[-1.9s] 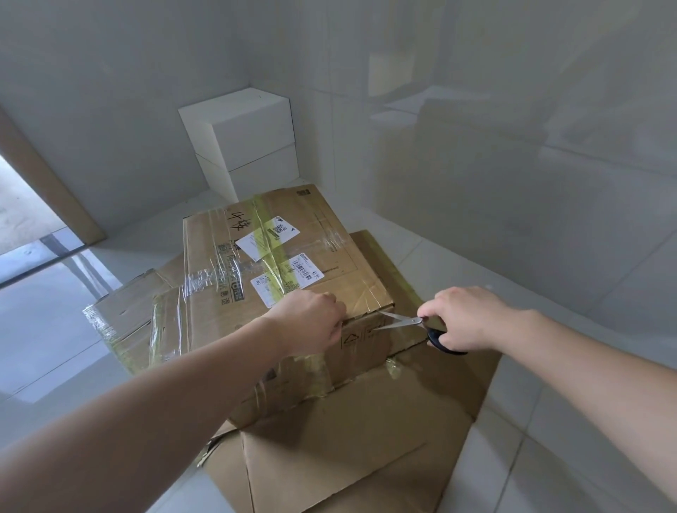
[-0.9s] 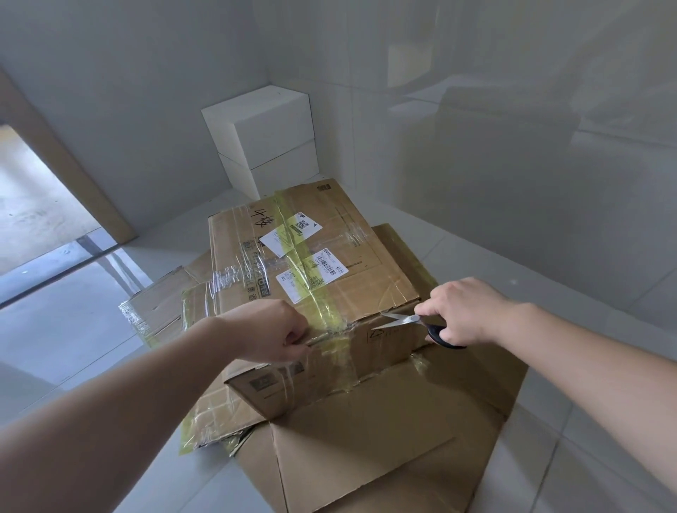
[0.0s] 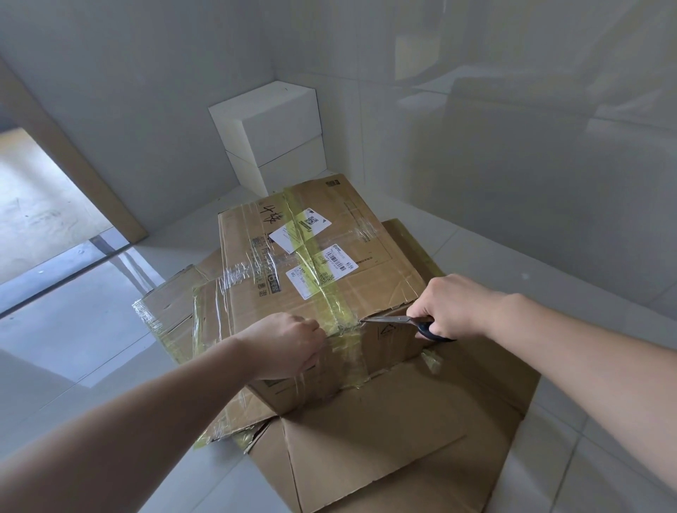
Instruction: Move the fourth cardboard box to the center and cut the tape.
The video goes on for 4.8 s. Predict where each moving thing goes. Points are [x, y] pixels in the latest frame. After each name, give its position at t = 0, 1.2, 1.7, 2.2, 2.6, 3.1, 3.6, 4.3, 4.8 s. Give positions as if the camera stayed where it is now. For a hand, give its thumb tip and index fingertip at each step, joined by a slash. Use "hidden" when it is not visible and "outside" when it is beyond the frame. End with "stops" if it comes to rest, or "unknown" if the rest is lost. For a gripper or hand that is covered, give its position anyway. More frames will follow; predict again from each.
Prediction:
black-handled scissors: [410, 320] [387, 330] [374, 333] [367, 339] [369, 346] [358, 354] [359, 352] [331, 357] [401, 317]
left hand: [313, 355]/[305, 351] [320, 342]/[314, 339] [317, 342]/[308, 342] [278, 317]/[267, 285] [281, 310]/[268, 279] [281, 309]/[269, 278] [281, 311]/[270, 280] [304, 304]/[306, 292] [394, 317]/[387, 316]
right hand: [424, 324]/[434, 322] [392, 349]/[409, 328] [379, 343]/[400, 331] [368, 355]/[390, 339] [363, 368]/[384, 348] [364, 358]/[368, 362] [362, 365]/[365, 351] [343, 358]/[347, 360] [407, 334]/[404, 319]

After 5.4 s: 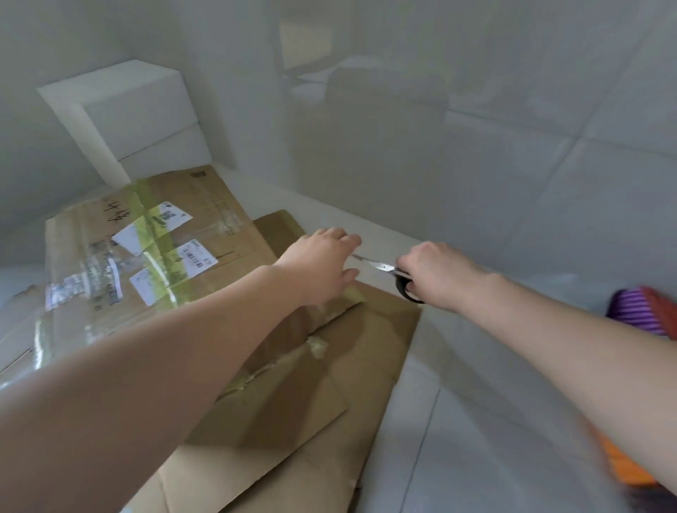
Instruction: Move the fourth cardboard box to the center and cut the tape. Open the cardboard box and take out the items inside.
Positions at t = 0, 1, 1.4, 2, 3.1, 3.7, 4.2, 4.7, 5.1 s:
black-handled scissors: [396, 271] [503, 320] [496, 328] hidden hidden hidden hidden hidden hidden
taped SF Express cardboard box: [169, 273] [169, 273] [169, 273] [169, 273] [163, 291] [190, 284] [197, 283] [173, 280] [179, 290]
left hand: [361, 263]/[360, 235] [462, 296]/[468, 290] [450, 280]/[456, 275] [217, 251]/[231, 234] [175, 295]/[186, 281] [202, 292]/[196, 301] [199, 291]/[197, 299] [28, 241]/[27, 258] [6, 340]/outside
right hand: [412, 278]/[409, 277] [515, 327]/[518, 323] [500, 310]/[500, 308] [262, 257]/[271, 249] [228, 262]/[212, 251] [306, 212]/[304, 195] [276, 266]/[292, 244] [260, 257]/[272, 236] [258, 258]/[269, 237]

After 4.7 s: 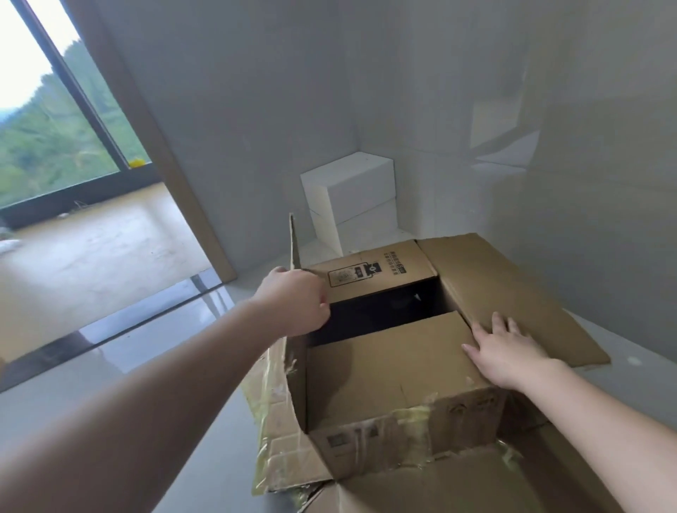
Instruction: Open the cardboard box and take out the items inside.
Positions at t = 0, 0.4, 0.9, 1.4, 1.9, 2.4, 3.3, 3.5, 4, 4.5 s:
taped SF Express cardboard box: [391, 344] [388, 350] [393, 348] [390, 342] [383, 362] [393, 377] [415, 420] [422, 419] [411, 384] [407, 384]
left hand: [323, 297]/[316, 308] [279, 359]/[264, 334] [302, 351]/[300, 363] [294, 304]/[292, 306] [340, 310]/[334, 324] [356, 326]/[347, 319] [395, 373]/[397, 355] [397, 386]/[397, 359] [358, 285]/[359, 248] [353, 290]/[347, 276]
right hand: [466, 339]/[476, 319] [466, 340]/[473, 319] [444, 335]/[449, 313] [401, 298]/[412, 296] [431, 432]/[443, 407] [407, 428]/[415, 397] [438, 452]/[477, 455] [453, 437]/[467, 423] [434, 357]/[434, 336] [451, 349]/[449, 322]

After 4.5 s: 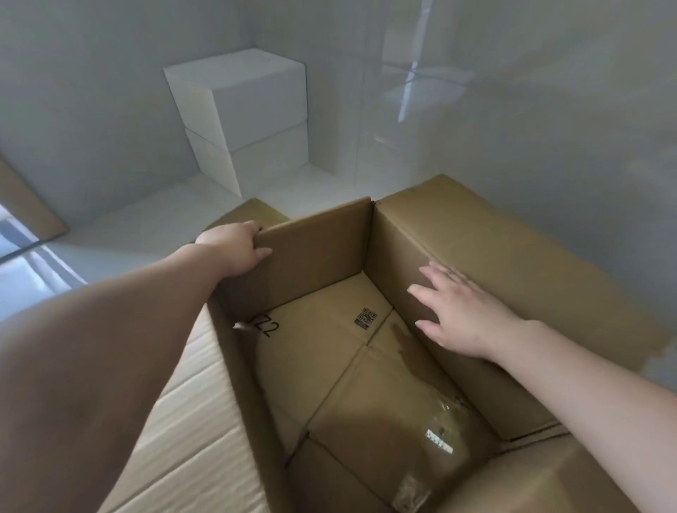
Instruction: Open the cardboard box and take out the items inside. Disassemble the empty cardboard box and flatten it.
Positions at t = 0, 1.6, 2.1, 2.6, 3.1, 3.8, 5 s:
taped SF Express cardboard box: [354, 365] [377, 367] [393, 361] [433, 337] [426, 358] [451, 314] [547, 319]
left hand: [270, 245]/[258, 225] [95, 245]/[63, 211] [104, 220]/[130, 217] [234, 154]/[191, 59] [361, 259]/[368, 192] [369, 162]/[388, 160] outside/[427, 66]
right hand: [411, 317]/[404, 281] [522, 220]/[573, 199] [526, 222]/[544, 223] [569, 259]/[617, 263] [562, 283]/[575, 280] [555, 372]/[520, 317] [569, 161]/outside

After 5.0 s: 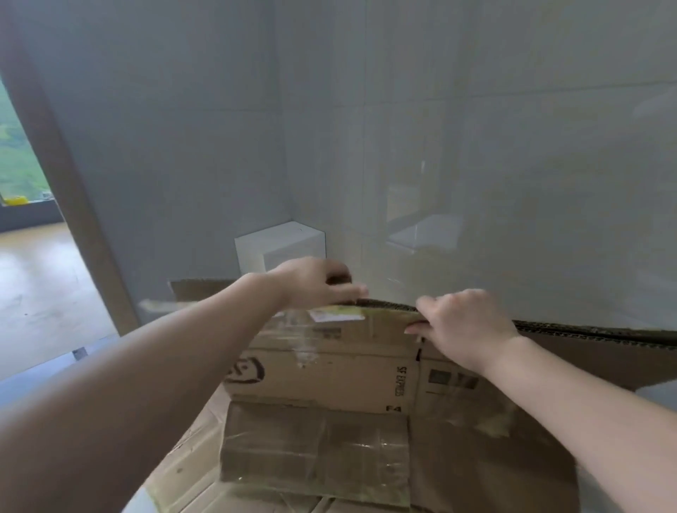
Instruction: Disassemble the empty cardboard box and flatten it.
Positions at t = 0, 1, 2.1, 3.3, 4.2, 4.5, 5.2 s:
taped SF Express cardboard box: [402, 397] [344, 408] [341, 458] [332, 469] [320, 482] [326, 474] [322, 474]
left hand: [370, 289]/[353, 289] [316, 369]/[326, 343] [234, 493]/outside [298, 504]/[281, 462] [184, 507]/outside [186, 491]/[146, 508] [187, 490]/[187, 508]
right hand: [405, 328]/[435, 321] [360, 333]/[386, 334] [324, 512]/[330, 460] [336, 496]/[347, 461] [334, 499]/[358, 463] outside/[354, 482] outside

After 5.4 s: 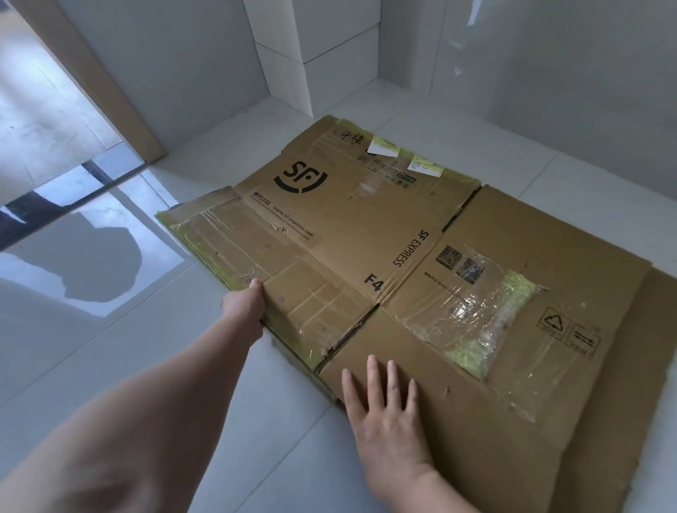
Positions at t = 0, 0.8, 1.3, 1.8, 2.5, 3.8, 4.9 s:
taped SF Express cardboard box: [413, 271] [426, 272] [429, 268] [450, 250] [504, 228] [502, 172] hidden
stack of flattened cardboard: [619, 413] [619, 413] outside [457, 406] [536, 308] [498, 211] hidden
left hand: [256, 277]/[251, 296] [281, 319]/[282, 333] [285, 309]/[293, 318] [290, 266]/[295, 269] [320, 269]/[320, 172] [345, 191]/[342, 159] unknown
right hand: [355, 436]/[353, 363] [395, 469]/[386, 397] [400, 434]/[386, 363] [455, 370]/[437, 328] [584, 311]/[536, 272] [652, 254]/[615, 241] unknown

